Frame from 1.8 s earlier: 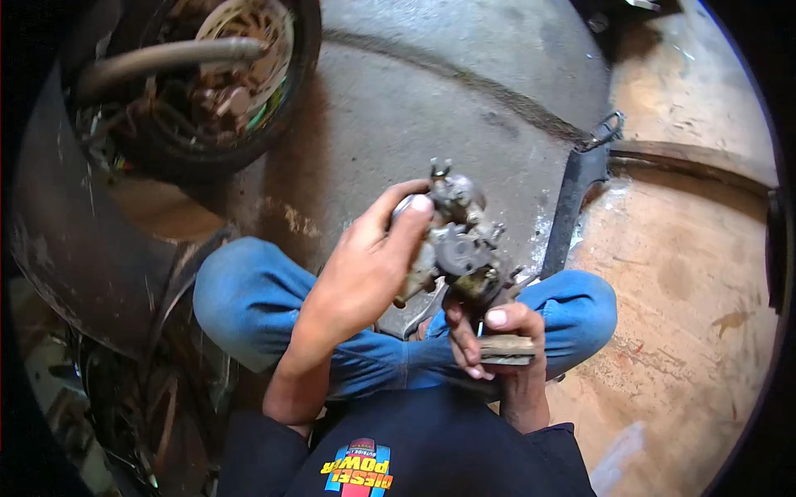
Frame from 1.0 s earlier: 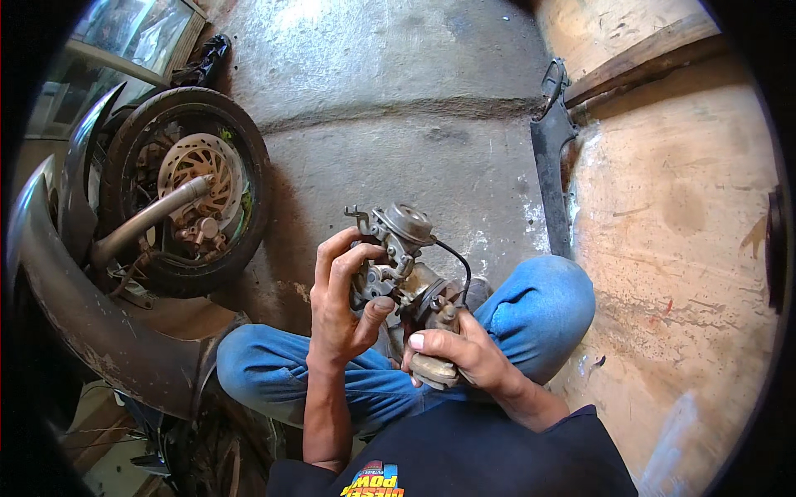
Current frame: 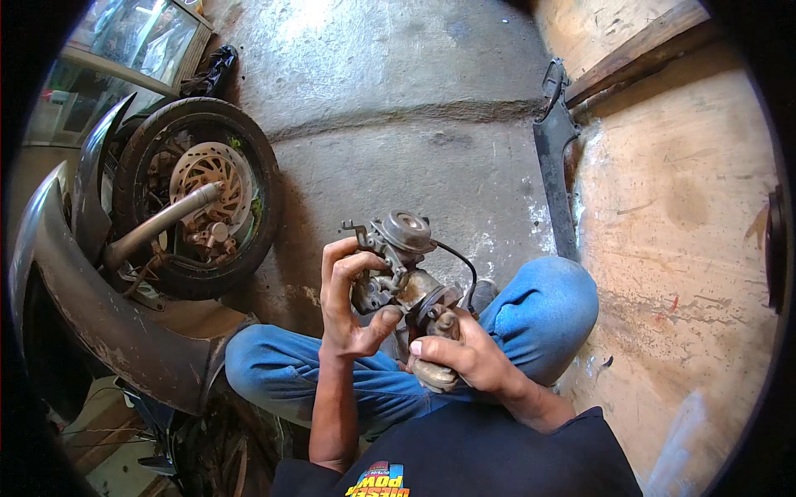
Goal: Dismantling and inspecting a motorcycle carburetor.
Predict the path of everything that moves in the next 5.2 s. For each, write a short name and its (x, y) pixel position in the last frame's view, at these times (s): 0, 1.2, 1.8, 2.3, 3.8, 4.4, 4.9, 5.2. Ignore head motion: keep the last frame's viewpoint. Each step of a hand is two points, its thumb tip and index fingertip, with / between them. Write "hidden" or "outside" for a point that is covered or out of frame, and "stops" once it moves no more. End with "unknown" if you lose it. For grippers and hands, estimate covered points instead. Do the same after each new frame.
metal motorcycle carburetor with intake manifold: (408, 283) (402, 285) (385, 301) (388, 292) (385, 278) (399, 269) stops
left hand: (400, 307)/(375, 260) (397, 329)/(348, 235) (332, 275)/(364, 237) (355, 260)/(367, 241) (393, 331)/(338, 246) (402, 315)/(365, 237) (398, 317)/(362, 240) (394, 311)/(362, 242)
right hand: (415, 346)/(410, 335) (415, 352)/(414, 338) (407, 363)/(400, 352) (403, 342)/(400, 339) (403, 331)/(416, 290) (412, 325)/(421, 273) (410, 332)/(419, 279) (405, 330)/(414, 278)

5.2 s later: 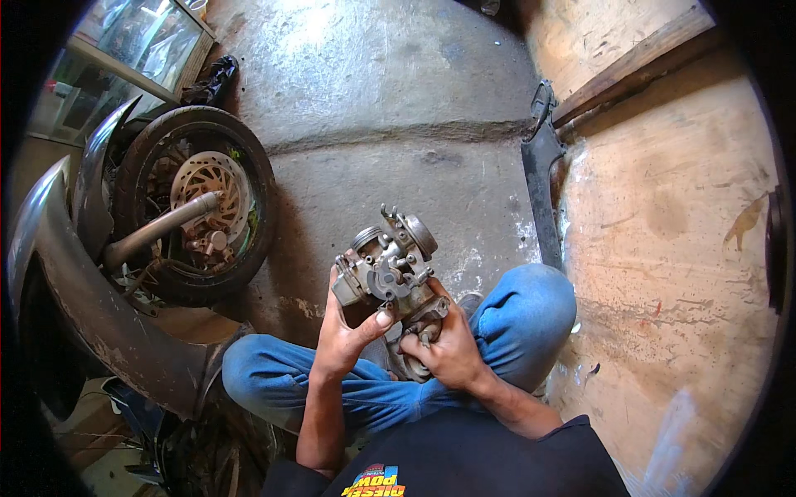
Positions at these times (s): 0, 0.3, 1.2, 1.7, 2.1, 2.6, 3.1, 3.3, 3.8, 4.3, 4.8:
metal motorcycle carburetor with intake manifold: (394, 277) (394, 279) (378, 318) (371, 321) (363, 329) (368, 318) (335, 311) (360, 303) (393, 289) stops
left hand: (391, 317)/(360, 252) (295, 293)/(305, 228) (357, 294)/(368, 263) (340, 307)/(356, 268) (323, 325)/(342, 269) (322, 298)/(344, 256) (265, 300)/(295, 248) (298, 295)/(321, 244) (382, 335)/(347, 260) (387, 337)/(351, 262) (388, 338)/(355, 262)
right hand: (401, 337)/(409, 287) (402, 336)/(416, 288) (391, 362)/(400, 316) (392, 364)/(391, 313) (389, 378)/(385, 323) (394, 378)/(391, 326) (407, 359)/(392, 306) (429, 328)/(416, 316) (475, 323)/(456, 295) (463, 325)/(446, 299) (463, 326)/(447, 296)

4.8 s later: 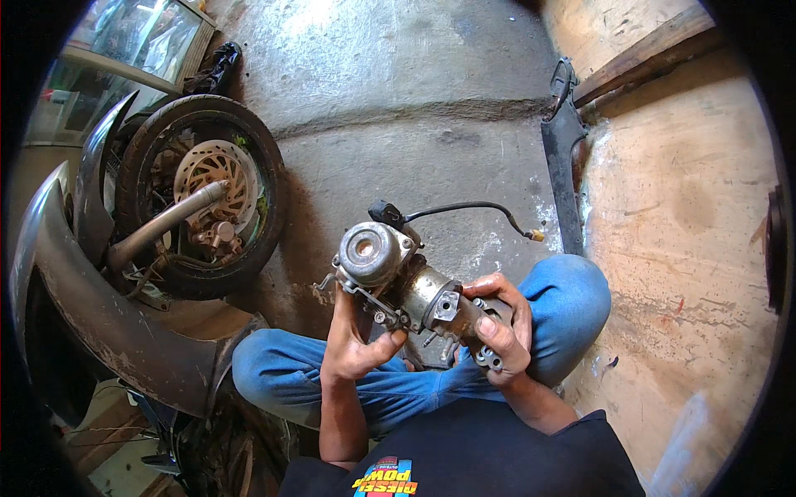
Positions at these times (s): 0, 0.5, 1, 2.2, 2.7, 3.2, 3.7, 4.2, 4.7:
metal motorcycle carburetor with intake manifold: (404, 283) (405, 281) (402, 284) (408, 280) (406, 282) (405, 277) (406, 264) (407, 258) (403, 266)
left hand: (402, 336)/(367, 252) (401, 335)/(368, 251) (400, 337)/(369, 252) (400, 335)/(373, 248) (400, 333)/(372, 249) (390, 293)/(374, 247) (395, 247)/(378, 237) (404, 228)/(373, 229) (372, 234)/(392, 234)
right hand: (482, 326)/(466, 291) (486, 324)/(465, 295) (480, 325)/(465, 291) (488, 323)/(468, 291) (485, 324)/(466, 291) (482, 317)/(467, 290) (406, 312)/(418, 289) (403, 283)/(413, 274) (402, 294)/(409, 288)

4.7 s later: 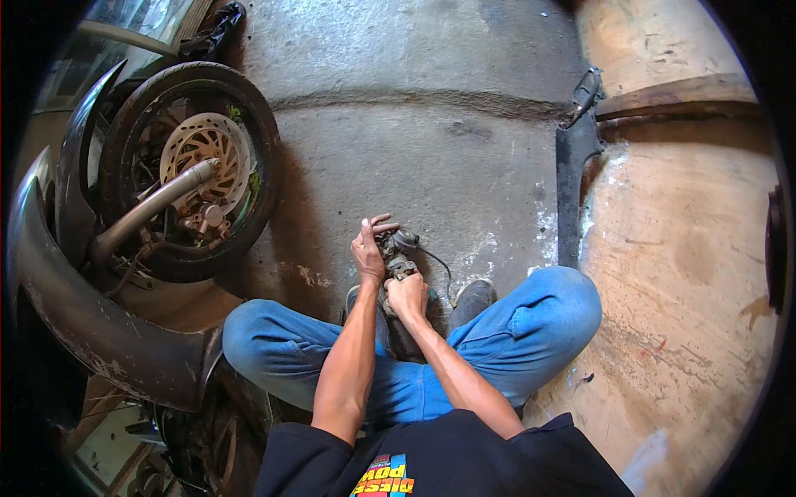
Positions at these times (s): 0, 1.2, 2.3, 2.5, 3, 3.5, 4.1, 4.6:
left hand: (368, 219)/(389, 220) (353, 219)/(377, 238) (347, 232)/(362, 250) (350, 227)/(364, 247) (349, 231)/(363, 247) (357, 223)/(370, 244) (363, 220)/(381, 229) (366, 221)/(375, 225)
right hand: (393, 281)/(400, 275) (393, 283)/(392, 289) (389, 279)/(385, 285) (390, 277)/(386, 282) (390, 279)/(388, 285) (391, 275)/(389, 282) (394, 276)/(395, 281) (392, 276)/(396, 279)

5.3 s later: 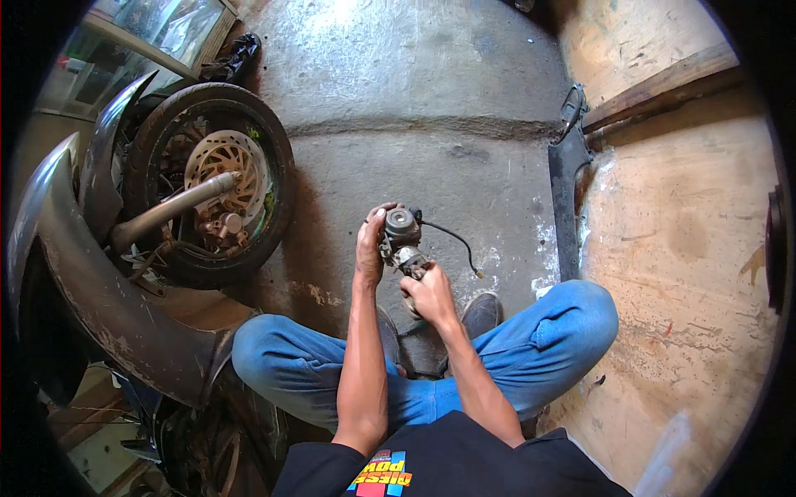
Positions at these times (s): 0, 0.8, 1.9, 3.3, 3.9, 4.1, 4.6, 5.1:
metal motorcycle carburetor with intake manifold: (403, 245) (389, 297) (395, 287) (421, 266) (401, 281) (407, 277) (409, 281) (407, 266)
left hand: (378, 212)/(394, 207) (345, 255)/(384, 236) (355, 247)/(383, 231) (433, 229)/(416, 232) (409, 243)/(402, 250) (412, 238)/(405, 250) (401, 238)/(404, 255) (395, 227)/(410, 237)
right hand: (406, 283)/(412, 280) (396, 332)/(409, 293) (393, 328)/(399, 301) (428, 293)/(435, 281) (411, 302)/(415, 294) (412, 304)/(419, 295) (411, 304)/(417, 297) (410, 297)/(415, 298)

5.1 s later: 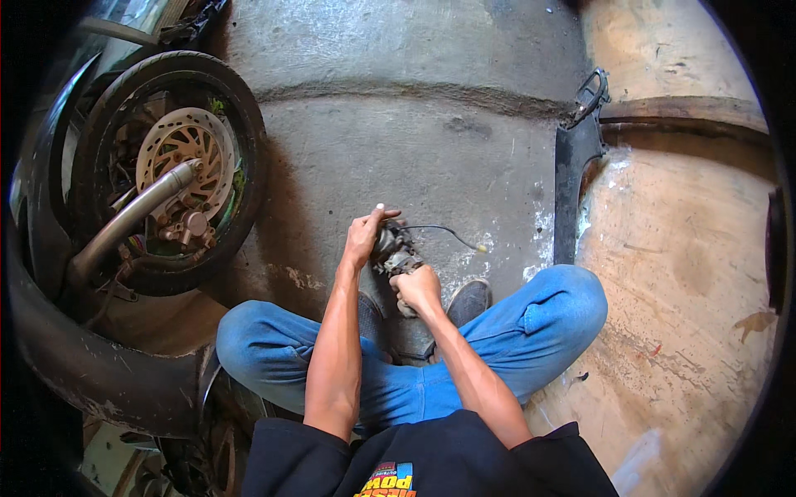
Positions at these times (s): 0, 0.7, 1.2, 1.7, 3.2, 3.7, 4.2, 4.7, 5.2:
metal motorcycle carburetor with intake manifold: (396, 248) (408, 255) (406, 254) (406, 243) (389, 274) (394, 260) (406, 255) (381, 234) (380, 284)
left hand: (384, 207)/(399, 216) (399, 212)/(399, 222) (392, 210)/(394, 222) (411, 191)/(405, 195) (339, 262)/(380, 196) (354, 231)/(391, 189) (376, 214)/(402, 195) (362, 198)/(385, 190) (332, 259)/(380, 212)
right hand: (398, 282)/(403, 282) (409, 281)/(413, 281) (410, 279)/(416, 278) (409, 269)/(411, 272) (393, 320)/(390, 270) (390, 301)/(398, 273) (394, 294)/(404, 264) (387, 266)/(401, 239) (387, 308)/(400, 287)

